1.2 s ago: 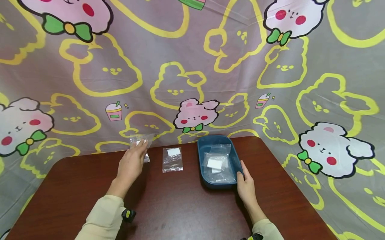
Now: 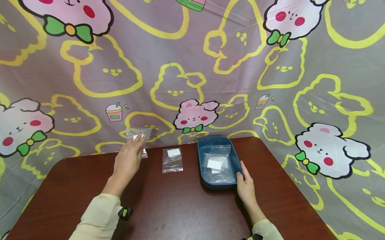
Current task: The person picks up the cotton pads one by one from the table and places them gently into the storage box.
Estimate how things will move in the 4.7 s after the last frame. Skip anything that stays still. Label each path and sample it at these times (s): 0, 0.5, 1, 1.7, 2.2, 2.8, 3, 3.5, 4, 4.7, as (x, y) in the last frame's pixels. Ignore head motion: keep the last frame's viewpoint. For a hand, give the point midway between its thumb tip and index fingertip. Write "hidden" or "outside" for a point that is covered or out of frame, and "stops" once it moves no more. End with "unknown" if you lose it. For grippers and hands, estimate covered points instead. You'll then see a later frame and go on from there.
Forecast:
cotton pad in clear plastic bag: (138, 142) (145, 142) (157, 142) (169, 141) (177, 141) (184, 143) (190, 143) (205, 144) (215, 143) (220, 145)
left hand: (144, 141) (150, 141) (163, 141) (176, 141) (182, 142) (190, 144) (195, 144) (211, 144) (221, 144) (227, 145)

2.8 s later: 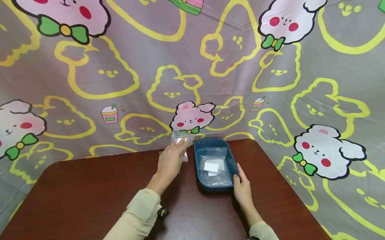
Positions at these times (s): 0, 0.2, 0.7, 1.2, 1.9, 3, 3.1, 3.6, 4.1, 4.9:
cotton pad in clear plastic bag: (181, 145) (186, 145) (202, 145) (211, 145) (217, 146) (214, 160) stops
left hand: (187, 146) (192, 146) (207, 146) (218, 146) (224, 147) unknown

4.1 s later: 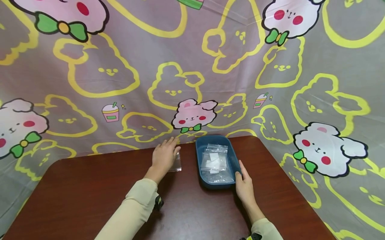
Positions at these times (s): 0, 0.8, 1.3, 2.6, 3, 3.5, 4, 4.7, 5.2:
cotton pad in clear plastic bag: (174, 162) (174, 162) (172, 160) (171, 157) (171, 157) (170, 156) (172, 152) (175, 147) (175, 145)
left hand: (179, 143) (177, 149) (179, 154) (175, 158) (171, 159) (171, 158) (172, 152) (173, 146) (173, 144)

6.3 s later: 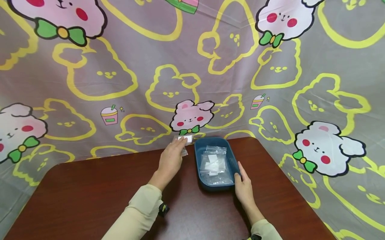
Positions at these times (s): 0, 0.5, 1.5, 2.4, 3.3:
cotton pad in clear plastic bag: (183, 145) (192, 145) (215, 147) (218, 149) hidden
left hand: (183, 145) (194, 144) (216, 146) (220, 148) unknown

